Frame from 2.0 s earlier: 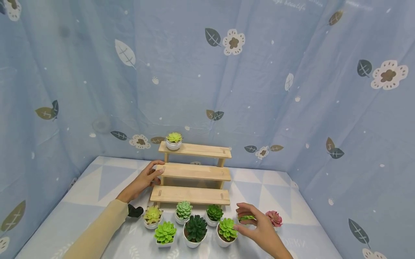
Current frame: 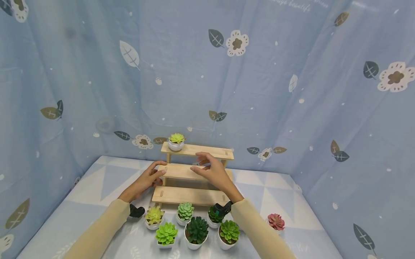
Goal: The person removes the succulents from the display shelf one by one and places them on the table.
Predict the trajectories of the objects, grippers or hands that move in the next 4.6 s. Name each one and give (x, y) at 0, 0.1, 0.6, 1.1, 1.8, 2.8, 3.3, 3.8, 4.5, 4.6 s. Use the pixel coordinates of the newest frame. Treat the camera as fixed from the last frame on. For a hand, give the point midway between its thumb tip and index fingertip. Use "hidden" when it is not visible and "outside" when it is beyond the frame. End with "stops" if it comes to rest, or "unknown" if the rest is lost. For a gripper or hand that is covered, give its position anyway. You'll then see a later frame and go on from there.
yellow-green succulent in round white pot: (176, 142) (176, 142) (176, 142) (176, 142) (177, 143) (177, 142) (178, 143) (183, 143) (188, 145) (189, 146)
right hand: (192, 161) (191, 158) (188, 150) (188, 146) (180, 143) (175, 141) (176, 141) (181, 140) (186, 144) (187, 144)

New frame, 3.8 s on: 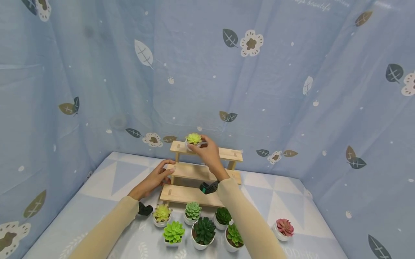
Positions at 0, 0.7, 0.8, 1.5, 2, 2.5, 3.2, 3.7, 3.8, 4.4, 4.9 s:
yellow-green succulent in round white pot: (193, 142) (198, 145) (199, 146) (206, 155) (210, 162) (214, 169) (222, 179) (228, 185) (230, 187) (239, 197) (247, 205)
right hand: (191, 140) (196, 143) (197, 144) (204, 154) (207, 161) (211, 167) (220, 177) (226, 183) (228, 185) (237, 195) (243, 203)

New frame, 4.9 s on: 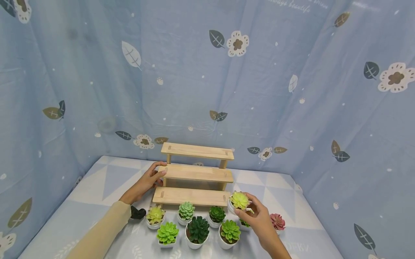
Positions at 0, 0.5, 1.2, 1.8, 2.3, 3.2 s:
yellow-green succulent in round white pot: (239, 202) (247, 210) (257, 220) (262, 229) (265, 234) (263, 238)
right hand: (236, 200) (244, 208) (254, 217) (261, 225) (262, 230) (261, 236)

